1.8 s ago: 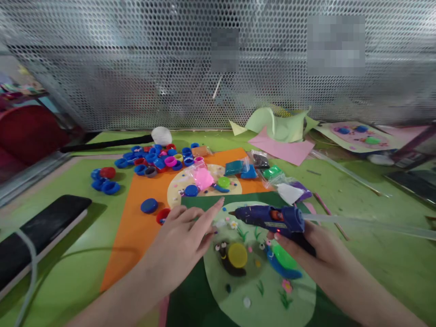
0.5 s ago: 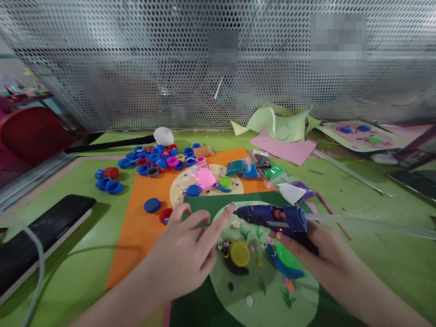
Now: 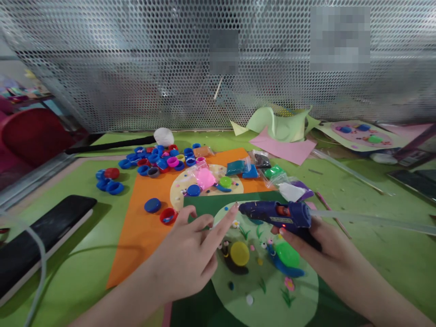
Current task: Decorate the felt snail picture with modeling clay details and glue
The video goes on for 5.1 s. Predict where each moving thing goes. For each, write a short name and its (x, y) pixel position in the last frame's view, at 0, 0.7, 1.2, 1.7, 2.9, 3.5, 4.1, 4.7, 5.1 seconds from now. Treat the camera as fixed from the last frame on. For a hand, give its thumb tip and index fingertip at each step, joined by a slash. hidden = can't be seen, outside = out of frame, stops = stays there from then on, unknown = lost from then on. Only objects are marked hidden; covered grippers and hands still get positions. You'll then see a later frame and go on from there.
dark blue hot glue gun: (284, 214) (287, 209) (288, 213) (282, 210) (277, 211) (281, 211) (284, 209) (290, 202) (288, 203)
left hand: (211, 241)/(237, 208) (218, 230)/(226, 187) (228, 223)/(231, 183) (227, 222)/(230, 180) (226, 222)/(229, 183) (226, 221)/(229, 183) (226, 224)/(232, 186) (227, 224)/(231, 184) (227, 223)/(239, 192)
right hand: (280, 226)/(277, 234) (289, 220)/(288, 229) (292, 223)/(293, 233) (286, 222)/(288, 234) (281, 224)/(292, 236) (284, 223)/(291, 236) (287, 221)/(294, 238) (293, 216)/(296, 233) (293, 216)/(295, 232)

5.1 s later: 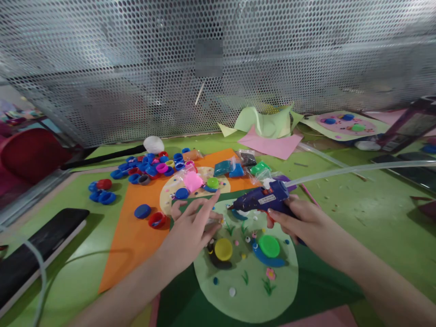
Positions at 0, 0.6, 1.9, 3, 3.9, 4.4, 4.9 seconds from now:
dark blue hot glue gun: (266, 198) (266, 199) (270, 195) (296, 176) (320, 157) (322, 155) (396, 147)
left hand: (213, 223)/(221, 191) (213, 222)/(221, 193) (205, 226)/(218, 192) (191, 228)/(196, 193) unknown
right hand: (270, 210)/(274, 225) (269, 211)/(272, 226) (271, 208)/(274, 223) (286, 186)/(293, 196) (307, 163)/(300, 163) (308, 164)/(317, 172) (369, 159)/(377, 155)

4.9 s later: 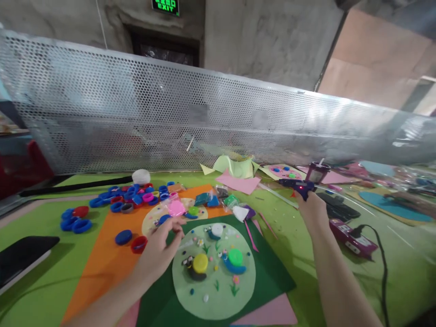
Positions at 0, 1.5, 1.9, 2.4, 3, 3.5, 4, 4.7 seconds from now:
dark blue hot glue gun: (300, 187) (275, 202) stops
small plastic bag of white clay: (240, 213) (240, 213) (240, 213) (201, 221) (202, 239) (206, 236) (201, 245) (213, 222)
left hand: (181, 228)/(183, 224) (178, 228)/(184, 230) (168, 219)/(173, 222) (178, 227)/(177, 205) (187, 235)/(180, 203) (177, 229)/(177, 207) (190, 244)/(173, 200) (178, 215)/(167, 200)
right hand: (293, 194)/(298, 193) (277, 204)/(281, 201) (238, 216)/(241, 208) (202, 229)/(197, 218) (203, 245)/(196, 237) (206, 243)/(201, 234) (200, 258)/(196, 246) (211, 228)/(212, 220)

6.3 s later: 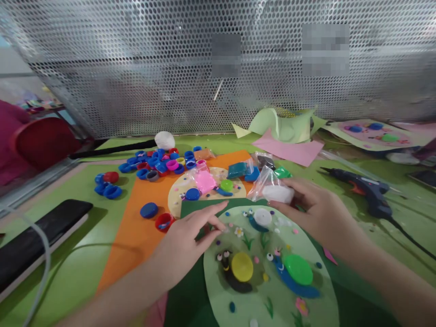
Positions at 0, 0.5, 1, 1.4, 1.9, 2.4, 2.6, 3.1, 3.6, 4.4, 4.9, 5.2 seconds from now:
small plastic bag of white clay: (274, 191) (273, 191) (273, 191) (273, 192) (273, 189) (268, 187) (268, 186) (268, 185) (274, 179) (250, 228) (246, 248) (246, 244)
left hand: (215, 227)/(227, 203) (216, 228)/(230, 202) (202, 228)/(237, 206) (204, 235)/(242, 219) (200, 230)/(235, 219) (199, 230)/(234, 214) (199, 230)/(233, 214) (197, 229)/(224, 201) (192, 222)/(208, 187) (218, 232)/(202, 182) (215, 235)/(196, 177) (215, 237)/(199, 178)
right hand: (270, 201)/(272, 189) (270, 201)/(272, 189) (270, 201)/(271, 189) (270, 201)/(270, 189) (269, 200)/(271, 188) (265, 194)/(268, 188) (265, 193)/(268, 187) (265, 193)/(268, 188) (269, 188)/(274, 188) (251, 240)/(246, 229) (248, 254)/(234, 240) (250, 252)/(235, 237)

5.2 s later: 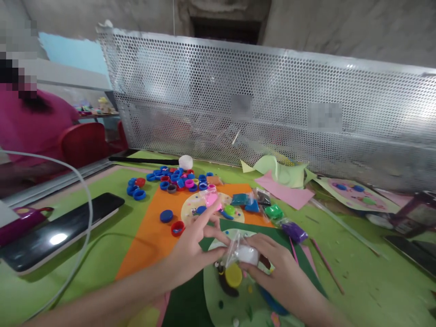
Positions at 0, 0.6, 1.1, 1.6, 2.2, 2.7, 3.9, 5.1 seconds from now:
small plastic bag of white clay: (244, 253) (242, 255) (240, 261) (264, 223) (263, 223) (263, 224) (263, 225) (261, 230)
left hand: (222, 242)/(220, 197) (225, 247)/(220, 196) (230, 250)/(212, 201) (224, 225)/(214, 204) (222, 220)/(211, 203) (223, 221)/(214, 206) (225, 235)/(232, 239) (222, 240)/(230, 243)
right hand: (245, 262)/(236, 248) (242, 266)/(235, 253) (240, 271)/(233, 256) (263, 229)/(262, 222) (262, 230)/(259, 224) (261, 231)/(259, 224) (261, 231)/(259, 224) (259, 235)/(259, 229)

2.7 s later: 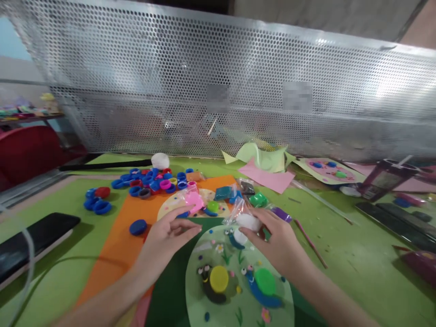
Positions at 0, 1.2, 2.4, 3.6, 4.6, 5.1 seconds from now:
left hand: (201, 224)/(193, 207) (205, 240)/(213, 242) (203, 244)/(213, 245) (187, 242)/(216, 221) (191, 242)/(218, 225) (179, 235)/(202, 206)

